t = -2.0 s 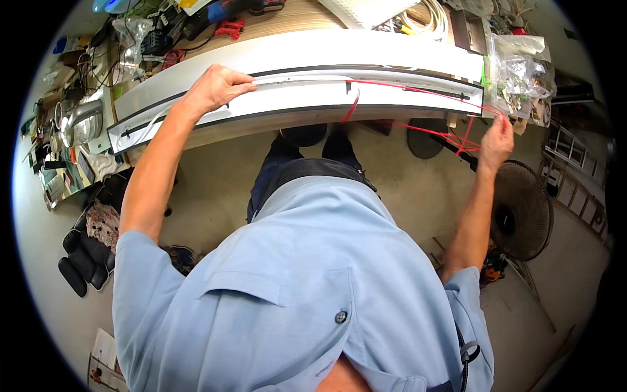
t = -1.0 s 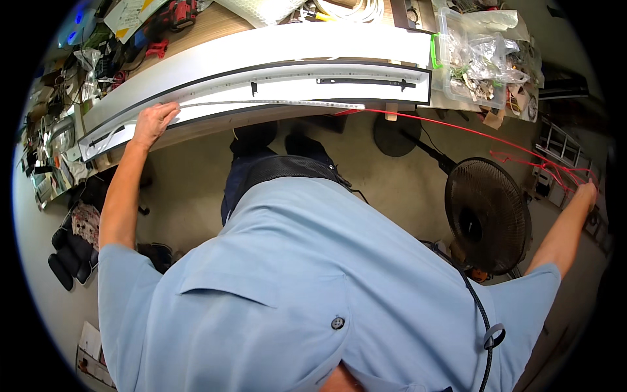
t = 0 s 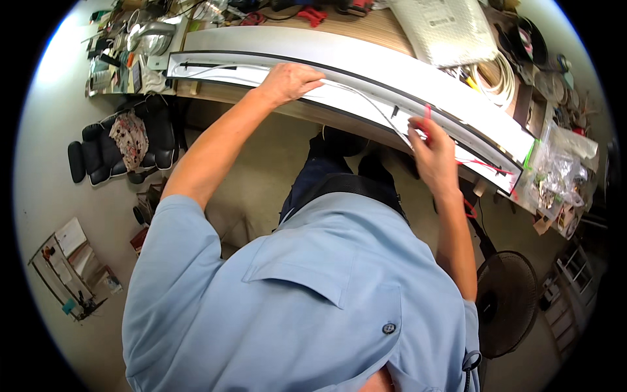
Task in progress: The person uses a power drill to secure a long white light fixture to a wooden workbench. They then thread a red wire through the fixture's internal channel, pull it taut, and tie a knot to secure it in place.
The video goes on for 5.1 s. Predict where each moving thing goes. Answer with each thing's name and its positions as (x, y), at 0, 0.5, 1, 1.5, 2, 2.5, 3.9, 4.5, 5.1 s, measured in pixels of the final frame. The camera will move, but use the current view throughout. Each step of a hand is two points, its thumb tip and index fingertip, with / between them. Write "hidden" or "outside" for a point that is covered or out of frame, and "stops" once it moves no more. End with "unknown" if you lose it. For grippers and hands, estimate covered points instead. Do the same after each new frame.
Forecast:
white LED strip: (338, 85) (277, 86) (247, 66) (257, 67) (257, 67) (263, 68) stops
red tape backing strip: (458, 162) (400, 111) (394, 110) (386, 104) (382, 103) (383, 104) (387, 103) (389, 104) (394, 105)
left hand: (319, 84)/(320, 78) (330, 92)/(329, 85) (189, 60)/(191, 61) (178, 75)/(177, 78) (181, 69)/(179, 72) stops
right hand: (413, 132)/(413, 125) (345, 94)/(344, 87) (340, 91)/(340, 83) (335, 82)/(336, 74) (334, 83)/(334, 74) (335, 83)/(336, 74) (339, 84)/(337, 75) (343, 81)/(342, 72) (346, 77)/(346, 70)

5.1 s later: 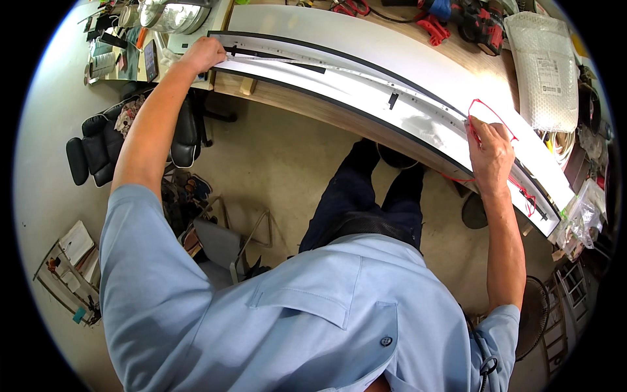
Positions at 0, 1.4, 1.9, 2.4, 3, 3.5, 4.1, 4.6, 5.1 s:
white LED strip: (364, 79) (386, 110) (389, 107) (408, 114) (433, 128) (454, 149) (443, 140) (454, 147) (463, 154)
red tape backing strip: (515, 182) (500, 156) (500, 158) (498, 156) (519, 228) (454, 211) (478, 216) (473, 200) (489, 273)
left hand: (224, 57)/(221, 56) (251, 60)/(223, 57) (264, 58)/(234, 50) (412, 113)/(397, 107) (431, 131)/(419, 120) (460, 154)/(449, 142) (452, 143)/(439, 138) (469, 147)/(461, 135) (463, 192)/(457, 180)
right hand: (471, 127)/(473, 119) (452, 144)/(456, 145) (455, 143)/(452, 142) (450, 141)/(451, 137) (553, 236)/(548, 228) (472, 202)/(467, 202) (501, 206)/(488, 199) (496, 183)/(487, 181) (515, 276)/(513, 277)

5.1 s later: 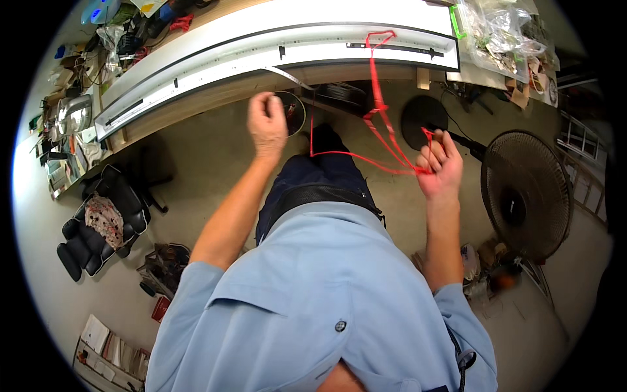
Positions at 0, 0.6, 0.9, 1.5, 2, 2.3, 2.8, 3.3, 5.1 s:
white LED strip: (240, 71) (247, 72) (249, 75) (263, 76) (302, 62) (304, 58) (313, 60) (325, 58) (301, 50)
red tape backing strip: (397, 152) (433, 218) (395, 179) (329, 134) (414, 124) (485, 94) (472, 95) (471, 88) (444, 53)
left hand: (276, 97)/(267, 93) (330, 89)/(333, 90) (334, 95)/(338, 101) (350, 97)/(358, 103) (356, 71)/(371, 77) (361, 59)/(377, 62) (379, 58)/(381, 52) (385, 62)/(389, 59) (439, 64)/(437, 69)
right hand: (444, 133)/(438, 133) (478, 217)/(470, 222) (429, 151)/(424, 156) (350, 88)/(340, 89) (445, 112)/(446, 112) (521, 94)/(517, 84) (511, 74)/(505, 71) (499, 69)/(498, 67) (427, 49)/(421, 54)

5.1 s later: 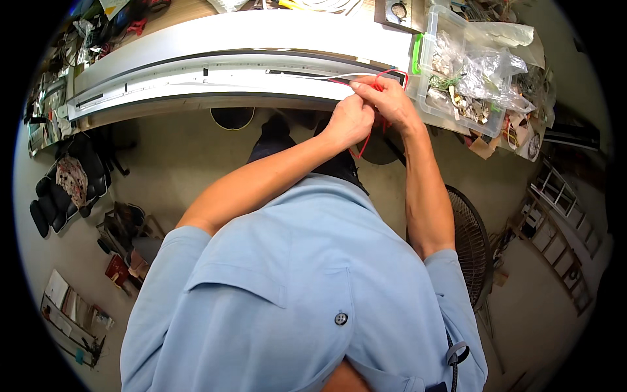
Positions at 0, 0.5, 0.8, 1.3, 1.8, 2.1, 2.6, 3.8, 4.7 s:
red tape backing strip: (380, 93) (365, 85) (357, 92) (375, 97) (432, 120) (431, 122) (479, 111) (458, 118) (502, 261)
left hand: (370, 103)/(371, 106) (315, 71)/(313, 65) (324, 79)/(322, 80) (324, 74)/(323, 74) (323, 71)/(321, 66) (320, 71)/(322, 64) (320, 71)/(319, 63) (404, 93)/(396, 92) (403, 72)/(408, 56)
right hand: (356, 87)/(355, 88) (355, 82)/(355, 85) (355, 88)/(357, 86) (381, 86)/(384, 85) (462, 108)/(462, 108) (465, 103)/(459, 102) (501, 70)/(504, 70) (410, 84)/(407, 109) (581, 297)/(545, 305)

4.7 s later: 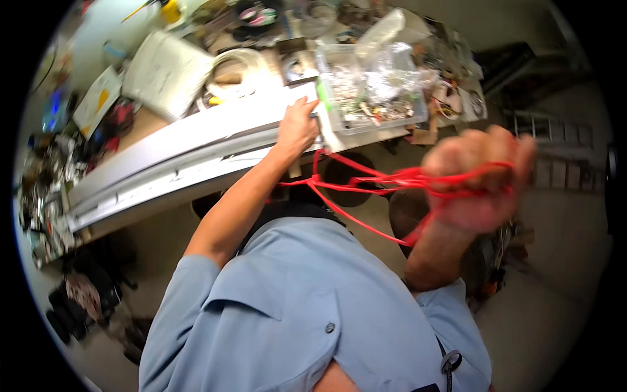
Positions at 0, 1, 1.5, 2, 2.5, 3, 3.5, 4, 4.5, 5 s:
white LED strip: (178, 177) (159, 173) stops
red tape backing strip: (402, 181) (202, 237) (212, 270) (206, 266) (194, 296) (166, 272) (169, 274) (171, 250) (177, 239) (176, 240)
left hand: (315, 115)/(314, 100) (197, 235)/(213, 234) (218, 267)/(229, 272) (190, 248)/(194, 256) (186, 295)/(190, 296) (159, 269)/(161, 266) (165, 277)/(167, 274) (163, 254)/(168, 254) (160, 239)/(170, 236) (166, 242)/(169, 240)
right hand: (523, 142)/(492, 185) (208, 256)/(203, 254) (223, 301)/(214, 288) (264, 283)/(259, 276) (311, 242)/(314, 239) (311, 251)/(317, 250) (235, 231)/(241, 227) (254, 242)/(263, 239) (283, 240)/(293, 240) (268, 236)/(279, 235)

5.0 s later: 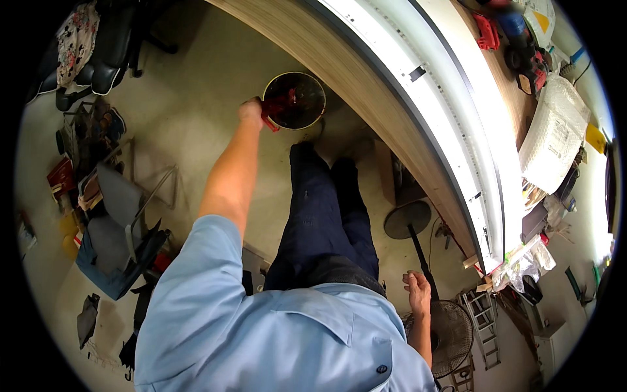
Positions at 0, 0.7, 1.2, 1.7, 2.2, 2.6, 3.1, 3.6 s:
red tape backing strip: (271, 113) (281, 118) (281, 112) (281, 110) (286, 118) (279, 116) (304, 103) (295, 99)
left hand: (257, 100)/(261, 101) (274, 97)/(280, 97) (276, 107)/(274, 109) (282, 104)/(284, 96) (285, 118)/(286, 113) (279, 122)/(280, 116) (248, 152)/(252, 150) (251, 251)/(252, 249)
right hand: (412, 275)/(409, 273) (404, 271)/(402, 270) (402, 272)/(398, 272) (406, 270)/(402, 269) (302, 140)/(311, 127) (286, 114)/(286, 125) (302, 106)/(303, 108) (298, 103)/(306, 103)

